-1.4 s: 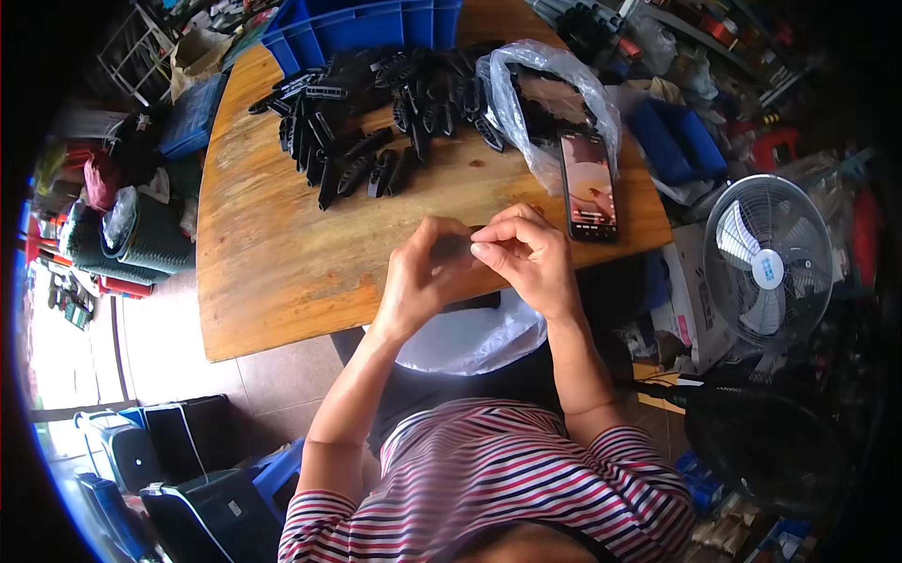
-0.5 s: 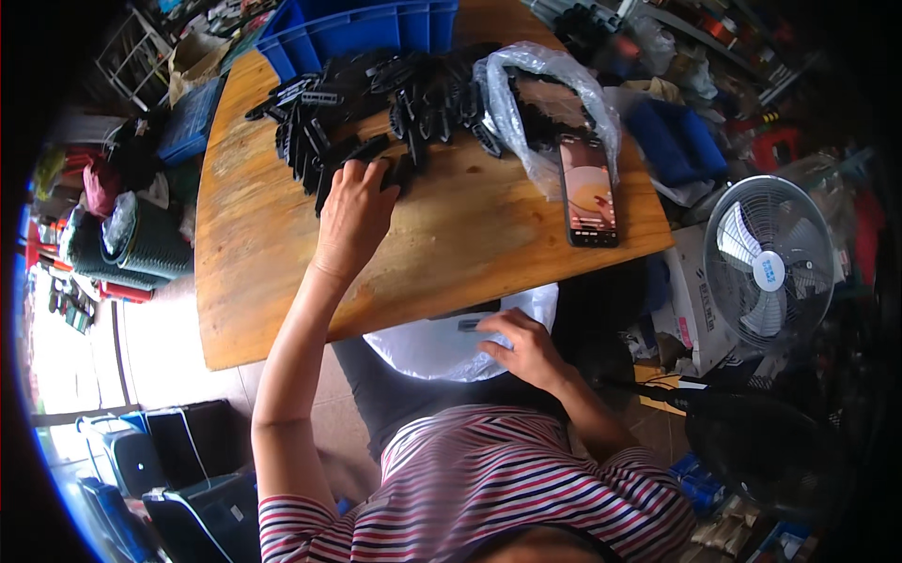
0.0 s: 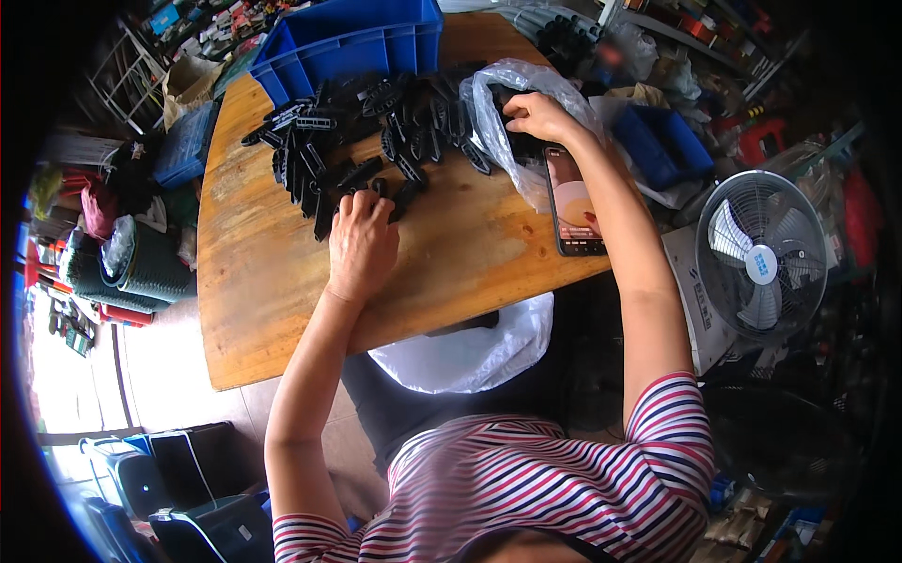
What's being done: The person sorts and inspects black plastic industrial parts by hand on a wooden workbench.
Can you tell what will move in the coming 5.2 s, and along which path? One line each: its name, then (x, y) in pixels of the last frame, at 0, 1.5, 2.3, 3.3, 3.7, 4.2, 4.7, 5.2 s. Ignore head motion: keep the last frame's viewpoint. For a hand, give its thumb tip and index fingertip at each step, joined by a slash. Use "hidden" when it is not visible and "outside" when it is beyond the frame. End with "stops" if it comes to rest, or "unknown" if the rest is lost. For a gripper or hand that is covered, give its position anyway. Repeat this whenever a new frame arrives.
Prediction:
black oblong plastic part: (378, 189) (465, 252) (474, 260) (476, 307) hidden hidden hidden hidden
black oblong plastic part: (403, 198) (403, 198) (403, 198) (403, 198) (376, 197) (427, 240) (451, 272) (476, 326)
small black plastic insert: hidden (502, 259) (479, 266) hidden hidden hidden hidden hidden
left hand: (388, 228)/(389, 208) (429, 251)/(454, 245) (442, 258)/(455, 272) (469, 308)/(456, 288) (379, 212)/(363, 201) (428, 256)/(418, 234) (454, 278)/(445, 257) (480, 335)/(478, 323)
right hand: (509, 123)/(506, 111) (516, 263)/(516, 253) (487, 278)/(487, 268) (482, 323)/(493, 297) (511, 252)/(513, 239) (528, 124)/(528, 118) (487, 275)/(475, 269) (490, 336)/(493, 313)

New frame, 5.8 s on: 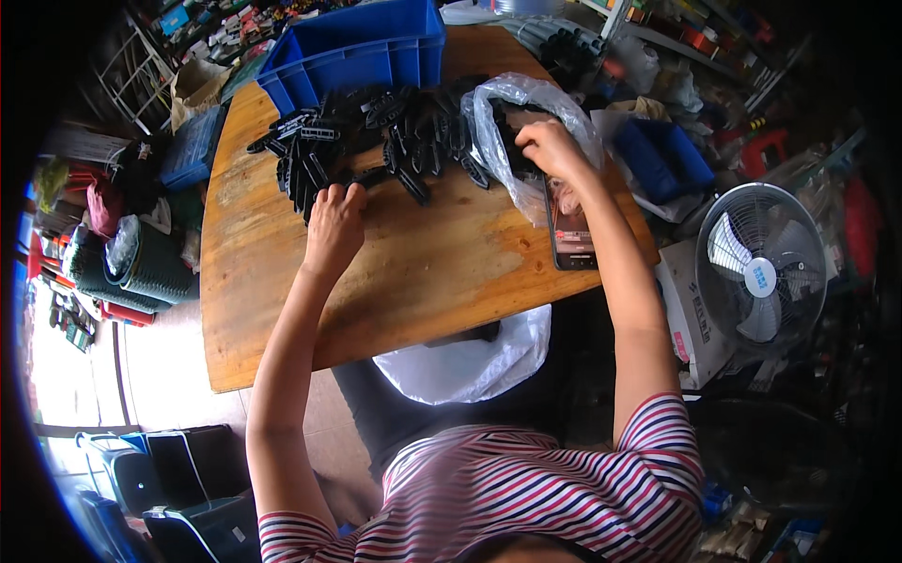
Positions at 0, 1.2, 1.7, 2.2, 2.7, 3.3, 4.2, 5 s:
black oblong plastic part: (342, 189) (391, 253) (405, 257) (425, 277) (420, 287) (461, 332) hidden hidden
black oblong plastic part: (371, 177) (371, 177) (371, 177) (371, 177) (371, 177) (371, 177) (359, 179) (438, 252)
small black plastic insert: hidden hidden (518, 133) (442, 260) hidden hidden hidden hidden
left hand: (357, 208)/(356, 197) (379, 246)/(400, 227) (393, 248)/(414, 230) (433, 274)/(447, 238) (452, 286)/(446, 265) (465, 328)/(470, 306) (358, 194)/(356, 171) (414, 242)/(443, 226)
right hand: (527, 147)/(521, 143) (522, 146)/(520, 141) (522, 138)/(523, 136) (456, 268)/(437, 252) (455, 282)/(450, 275) (475, 351)/(475, 332) (529, 132)/(525, 124) (491, 225)/(490, 208)

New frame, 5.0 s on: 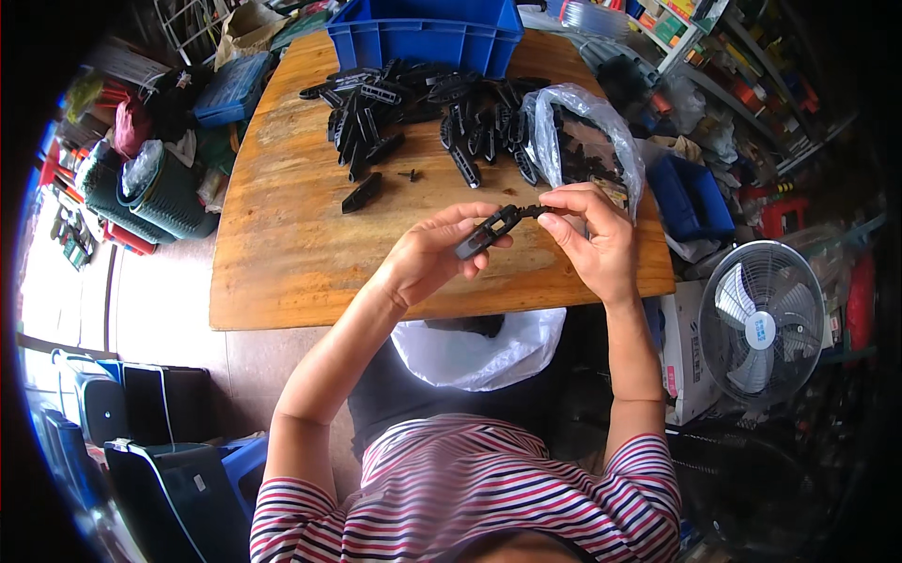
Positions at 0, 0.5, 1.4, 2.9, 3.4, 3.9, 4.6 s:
black oblong plastic part: (488, 232) (482, 241) (490, 340) hidden hidden hidden hidden
black oblong plastic part: (362, 193) (362, 193) (366, 185) (469, 233) (498, 292) hidden hidden
black oblong plastic part: (385, 148) (385, 148) (385, 148) (385, 148) (385, 148) (390, 142) (439, 202)
small black plastic insert: (533, 211) (490, 241) hidden hidden hidden hidden hidden
left hand: (464, 217)/(493, 209) (468, 230)/(488, 219) (362, 196)/(353, 175) (456, 231)/(462, 237) (484, 287)/(494, 250) (388, 157)/(390, 145) (417, 190)/(444, 185)
right hand: (546, 218)/(549, 202) (501, 253)/(500, 244) (489, 352)/(494, 335) (482, 242)/(482, 236) (496, 318)/(514, 289) (607, 155)/(601, 147) (574, 150)/(574, 140)

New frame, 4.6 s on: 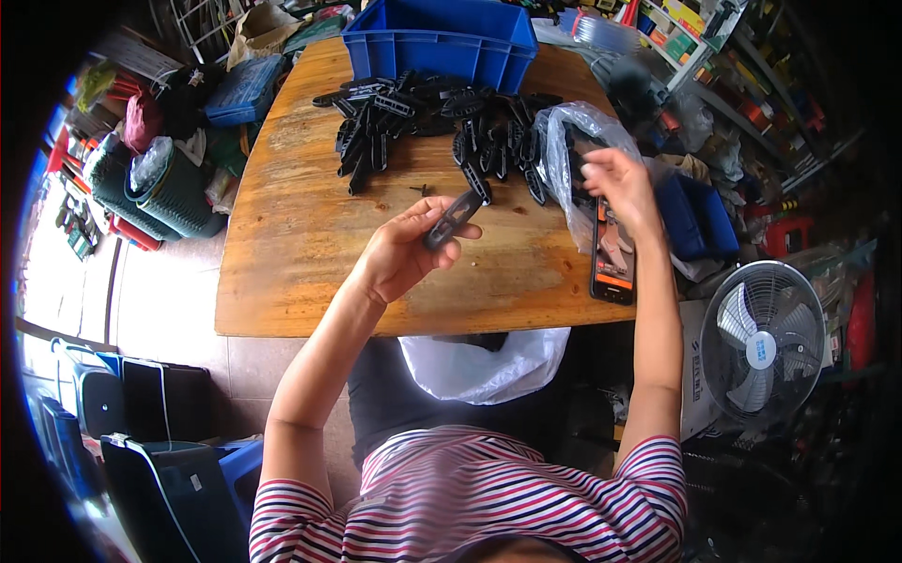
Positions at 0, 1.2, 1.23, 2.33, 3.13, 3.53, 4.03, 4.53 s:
black oblong plastic part: (452, 220) (501, 283) (506, 289) hidden hidden hidden hidden hidden
black oblong plastic part: (359, 175) (359, 175) (359, 175) (459, 228) (493, 279) (479, 297) (477, 279) (499, 349)
small black plastic insert: hidden hidden hidden (597, 159) (506, 257) hidden hidden hidden
left hand: (430, 206)/(457, 202) (498, 301)/(505, 268) (490, 294)/(499, 263) (428, 222)/(449, 216) (475, 251)/(501, 245) (495, 296)/(501, 254) (488, 273)/(485, 262) (431, 196)/(443, 154)
right hand: (586, 170)/(586, 160) (506, 297)/(514, 263) (508, 309)/(517, 276) (608, 160)/(600, 151) (527, 259)/(525, 252) (507, 273)/(502, 264) (505, 276)/(503, 255) (500, 374)/(505, 356)

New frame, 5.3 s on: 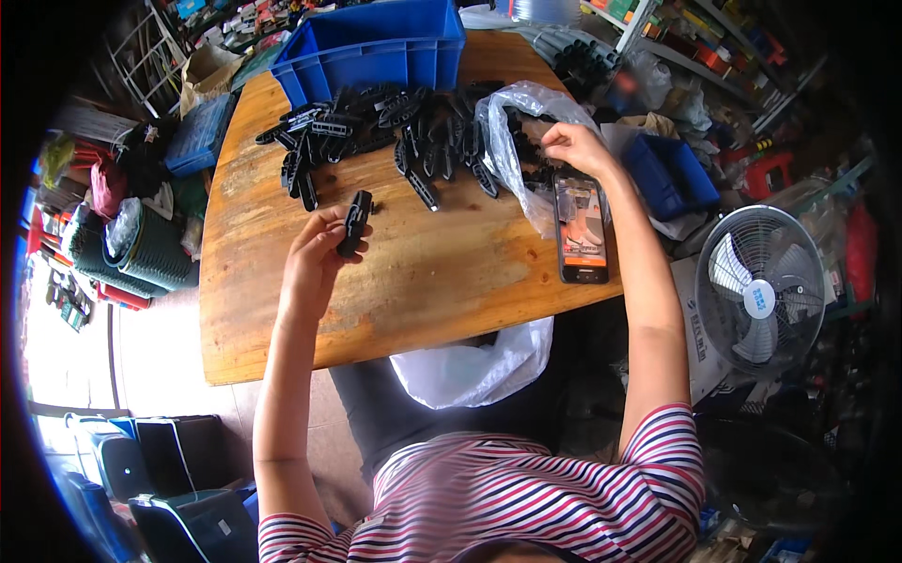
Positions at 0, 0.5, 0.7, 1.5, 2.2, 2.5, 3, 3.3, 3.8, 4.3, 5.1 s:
black oblong plastic part: (354, 224) (371, 238) (382, 244) (412, 271) (464, 346) hidden hidden hidden hidden hidden hidden
black oblong plastic part: (307, 191) (307, 191) (307, 191) (307, 191) (307, 191) (303, 169) (366, 237) (377, 248) (404, 257) (429, 259) (403, 275)
left hand: (337, 228)/(349, 211) (352, 242)/(365, 229) (361, 245)/(378, 234) (399, 266)/(419, 255) (391, 269)/(390, 223) (327, 192)/(325, 175) (345, 227)/(361, 224) (353, 237)/(370, 232) (375, 246)/(399, 241) (403, 249)/(424, 239) (436, 278)/(420, 258)
right hand: (548, 154)/(545, 145) (550, 133)/(544, 131) (550, 132)/(540, 129) (425, 272)/(423, 266) (472, 357)/(476, 331) (485, 359)/(477, 345) (537, 163)/(535, 159) (531, 162)/(534, 157) (538, 142)/(538, 141) (516, 198)/(513, 187) (429, 267)/(430, 260)

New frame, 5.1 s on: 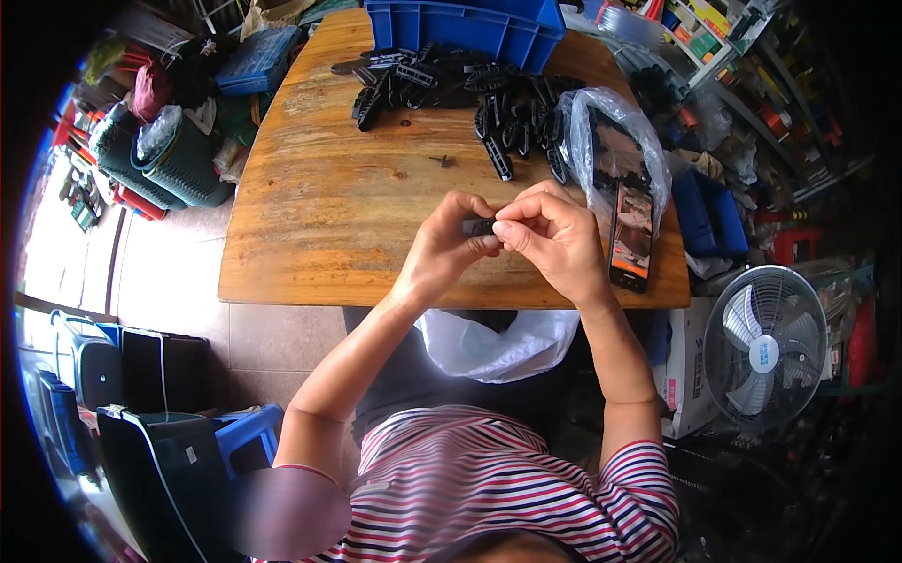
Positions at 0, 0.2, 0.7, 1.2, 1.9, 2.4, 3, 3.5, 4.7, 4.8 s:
black oblong plastic part: (482, 227) (483, 221) (520, 294) hidden hidden hidden hidden hidden hidden hidden
black oblong plastic part: (369, 114) (369, 114) (369, 114) (356, 101) (457, 203) (492, 221) (532, 309) hidden hidden hidden
black oblong plastic part: hidden hidden hidden hidden (380, 91) (380, 91) (380, 91) (385, 112) (562, 249) (550, 241)
left hand: (500, 242)/(488, 219) (491, 238)/(477, 219) (502, 280)/(522, 239) (367, 123)/(365, 119) (447, 181)/(469, 182) (483, 206)/(502, 216) (471, 256)/(494, 212) (363, 130)/(360, 117) (507, 268)/(509, 234) (503, 265)/(501, 242)
right hand: (501, 228)/(503, 222) (500, 231)/(505, 220) (514, 318)/(530, 297) (590, 220)/(591, 211) (621, 147)/(617, 147) (503, 236)/(501, 230) (526, 329)/(537, 304) (608, 148)/(608, 140) (535, 250)/(537, 240) (528, 254)/(531, 247)

